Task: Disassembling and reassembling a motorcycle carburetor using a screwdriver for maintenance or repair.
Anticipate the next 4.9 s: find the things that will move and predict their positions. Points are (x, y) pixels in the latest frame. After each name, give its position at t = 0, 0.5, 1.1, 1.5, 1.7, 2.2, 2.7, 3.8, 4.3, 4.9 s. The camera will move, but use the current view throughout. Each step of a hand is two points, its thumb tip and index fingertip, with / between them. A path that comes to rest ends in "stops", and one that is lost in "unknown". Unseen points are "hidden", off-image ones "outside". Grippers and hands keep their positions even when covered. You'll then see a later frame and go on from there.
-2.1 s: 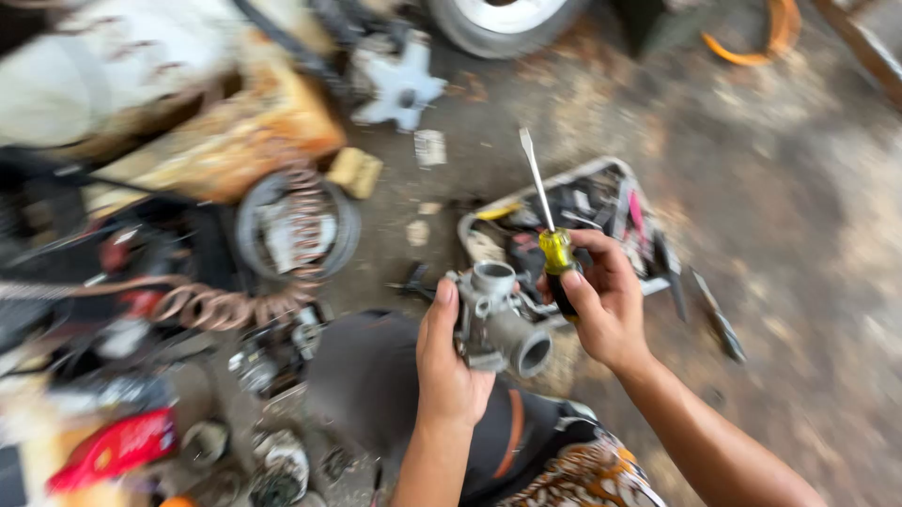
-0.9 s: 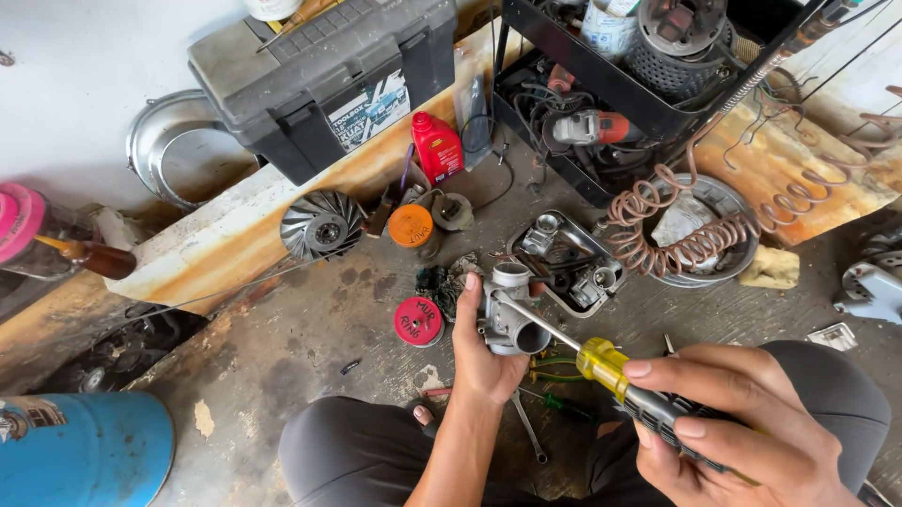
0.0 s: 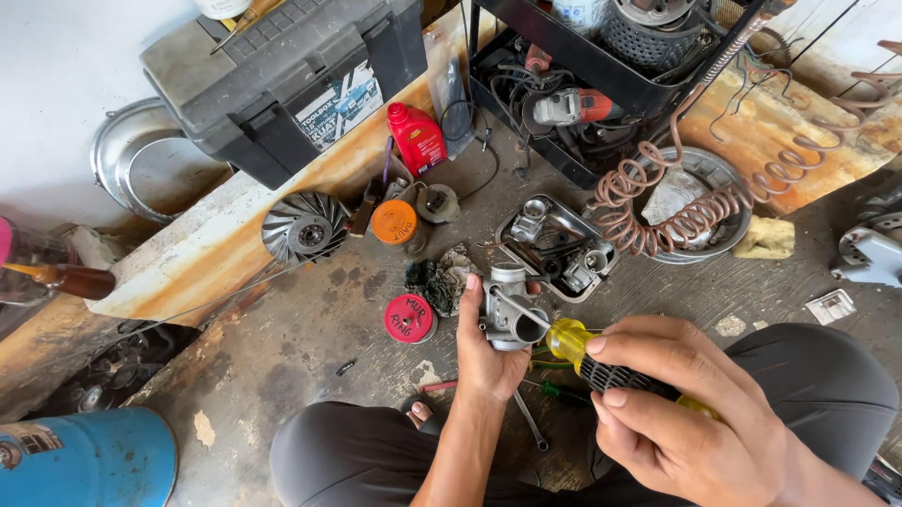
silver metal carburetor body: (509, 310) (525, 317) (519, 329) (516, 327) (516, 329) (508, 325) (497, 318) (508, 326) (521, 330) (509, 337)
yellow and black screwdriver: (586, 352) (599, 293) (569, 291) (562, 294) (560, 296) (580, 302) (585, 365) (585, 407) (611, 416) (647, 394)
left hand: (468, 281)/(508, 274) (487, 292)/(520, 289) (484, 295)/(518, 305) (483, 291)/(514, 304) (483, 291)/(511, 303) (472, 290)/(499, 305) (459, 288)/(493, 293) (471, 296)/(514, 294) (489, 297)/(515, 312) (472, 300)/(513, 302)
right hand: (599, 394)/(624, 395) (549, 312)/(552, 278) (509, 300)/(523, 303) (524, 305)/(513, 296) (505, 308)/(510, 311) (503, 306)/(516, 298) (511, 328)/(511, 319) (537, 343)/(519, 330) (557, 371)/(551, 348) (547, 357)/(562, 345)

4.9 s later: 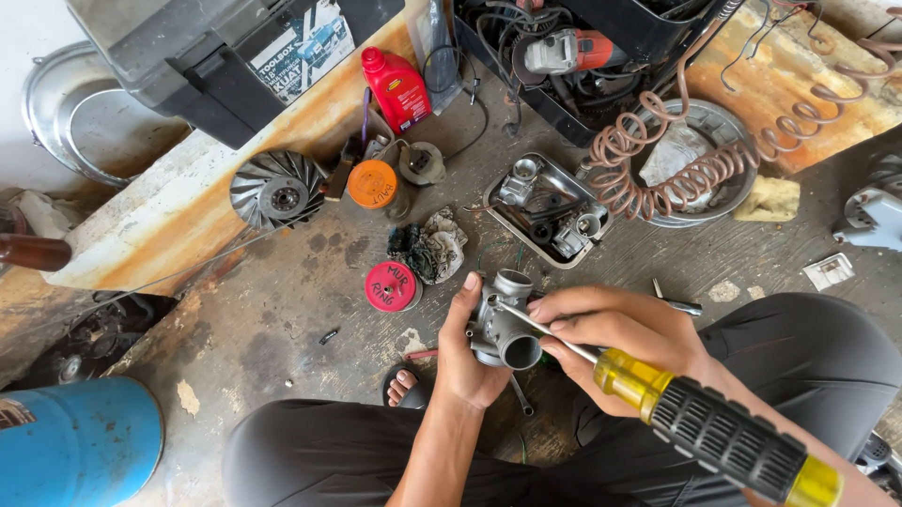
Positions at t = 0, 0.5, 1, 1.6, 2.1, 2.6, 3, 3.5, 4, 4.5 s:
yellow and black screwdriver: (660, 399) (642, 375) (628, 377) (614, 371) (611, 348) (605, 329) (595, 321) (570, 312) (574, 368) (570, 402)
left hand: (466, 282)/(511, 285) (461, 283)/(509, 278) (456, 287)/(505, 276) (459, 286)/(507, 280) (458, 285)/(506, 284) (466, 270)/(506, 284) (480, 279)/(514, 294) (479, 286)/(508, 285) (460, 282)/(499, 285) (450, 284)/(494, 278)
right hand: (548, 352)/(567, 341) (526, 338)/(557, 333) (518, 330)/(553, 332) (517, 326)/(538, 323) (523, 315)/(539, 309) (540, 333)/(555, 296) (549, 338)/(541, 281) (558, 332)/(531, 279) (524, 371)/(535, 333) (531, 398)/(541, 364)

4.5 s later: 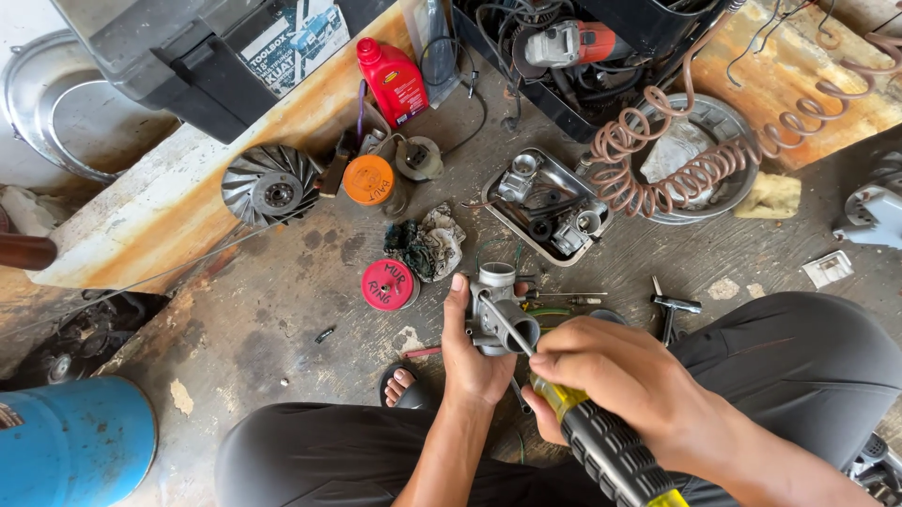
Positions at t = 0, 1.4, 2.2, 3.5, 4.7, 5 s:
yellow and black screwdriver: (575, 408) (588, 329) (573, 311) (584, 337) (598, 310) (595, 323)
left hand: (451, 283)/(496, 277) (460, 279)/(497, 278) (478, 283)/(506, 284) (478, 285)/(515, 285) stops
right hand: (534, 403)/(546, 370) (555, 349)/(555, 267) (578, 341)/(573, 256) (566, 412)/(613, 319) (593, 346)/(675, 286) (573, 362)/(649, 291)

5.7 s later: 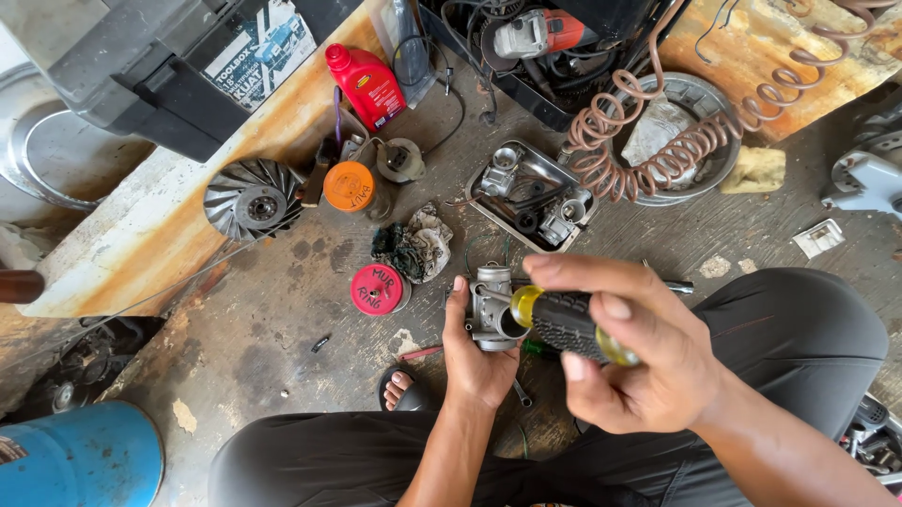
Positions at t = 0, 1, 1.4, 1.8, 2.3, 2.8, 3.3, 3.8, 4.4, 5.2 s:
silver metal carburetor body: (493, 310) (491, 314) (494, 316) (492, 316) (492, 316) (472, 307) (470, 311) (474, 312) (474, 309) (481, 313)
yellow and black screwdriver: (555, 317) (536, 309) (540, 306) (535, 306) (534, 314) (574, 358) (570, 393) (580, 383) (591, 339) (561, 329)
left hand: (454, 285)/(491, 283) (458, 288)/(494, 285) (462, 289)/(499, 289) (460, 289)/(491, 290) (459, 289)/(490, 286) (430, 280)/(463, 287) (434, 287)/(463, 284) (432, 281)/(467, 280) (432, 284)/(464, 278) (438, 286)/(471, 283)
right hand: (568, 349)/(604, 306) (502, 336)/(511, 268) (503, 325)/(511, 305) (500, 318)/(487, 300) (512, 327)/(496, 307) (491, 326)/(491, 313) (494, 338)/(490, 334) (502, 332)/(496, 332) (492, 312)/(502, 321) (481, 310)/(484, 309)

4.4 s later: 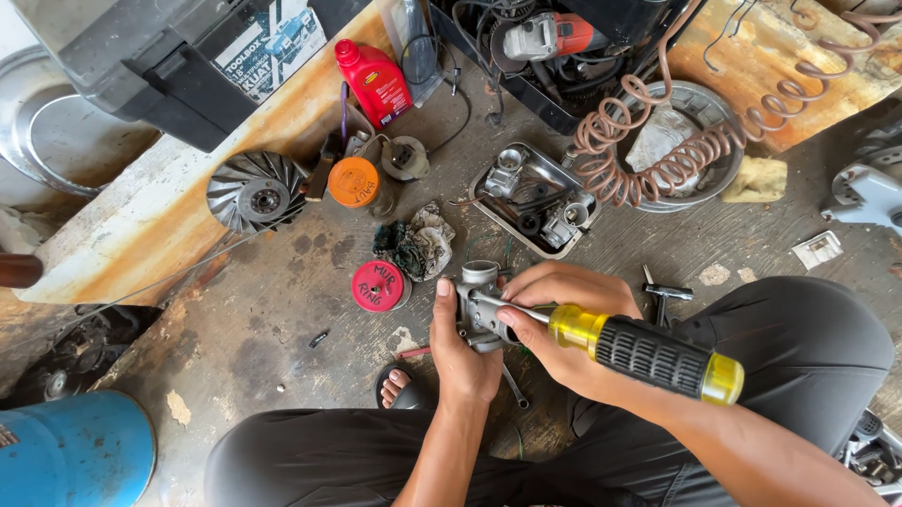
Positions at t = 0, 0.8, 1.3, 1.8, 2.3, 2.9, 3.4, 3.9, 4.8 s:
yellow and black screwdriver: (603, 338) (574, 327) (573, 349) (582, 338) (588, 324) (577, 309) (581, 292) (561, 311) (555, 310)
right hand: (505, 309)/(514, 317) (495, 306)/(497, 305) (482, 316)/(504, 302) (499, 309)/(520, 313) (503, 304)/(520, 309) (499, 301)/(508, 295) (503, 304)/(505, 303) (479, 315)/(497, 300) (479, 311)/(489, 305)

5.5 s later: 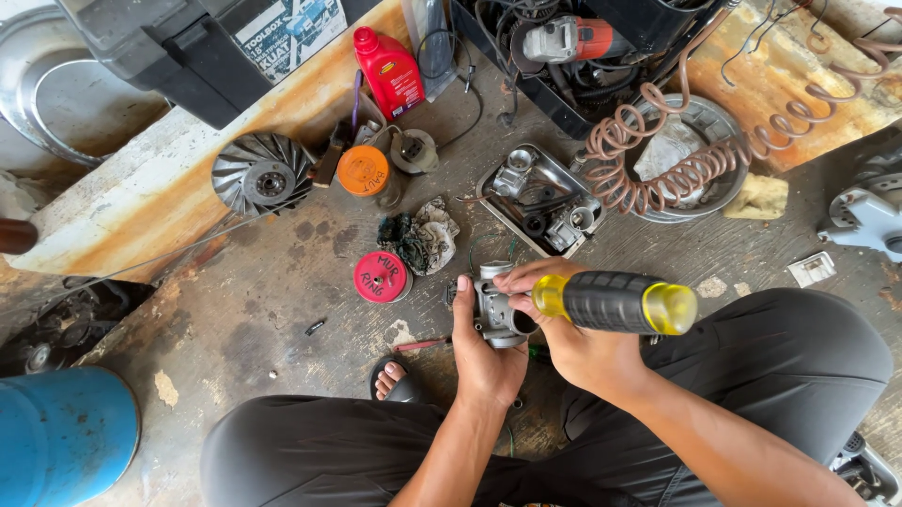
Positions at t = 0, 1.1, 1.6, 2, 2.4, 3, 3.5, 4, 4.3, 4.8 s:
yellow and black screwdriver: (578, 299) (580, 310) (577, 310) (560, 315) (560, 311) (580, 304) (560, 318) (584, 348) (581, 381) (594, 398)
right hand: (508, 301)/(517, 298) (503, 305)/(523, 282) (523, 314)/(516, 298) (497, 314)/(520, 296) (508, 304)/(505, 299) (517, 298)/(516, 304) (493, 310)/(502, 301) (509, 318)/(503, 304) (513, 333)/(504, 324) (517, 342)/(501, 317)

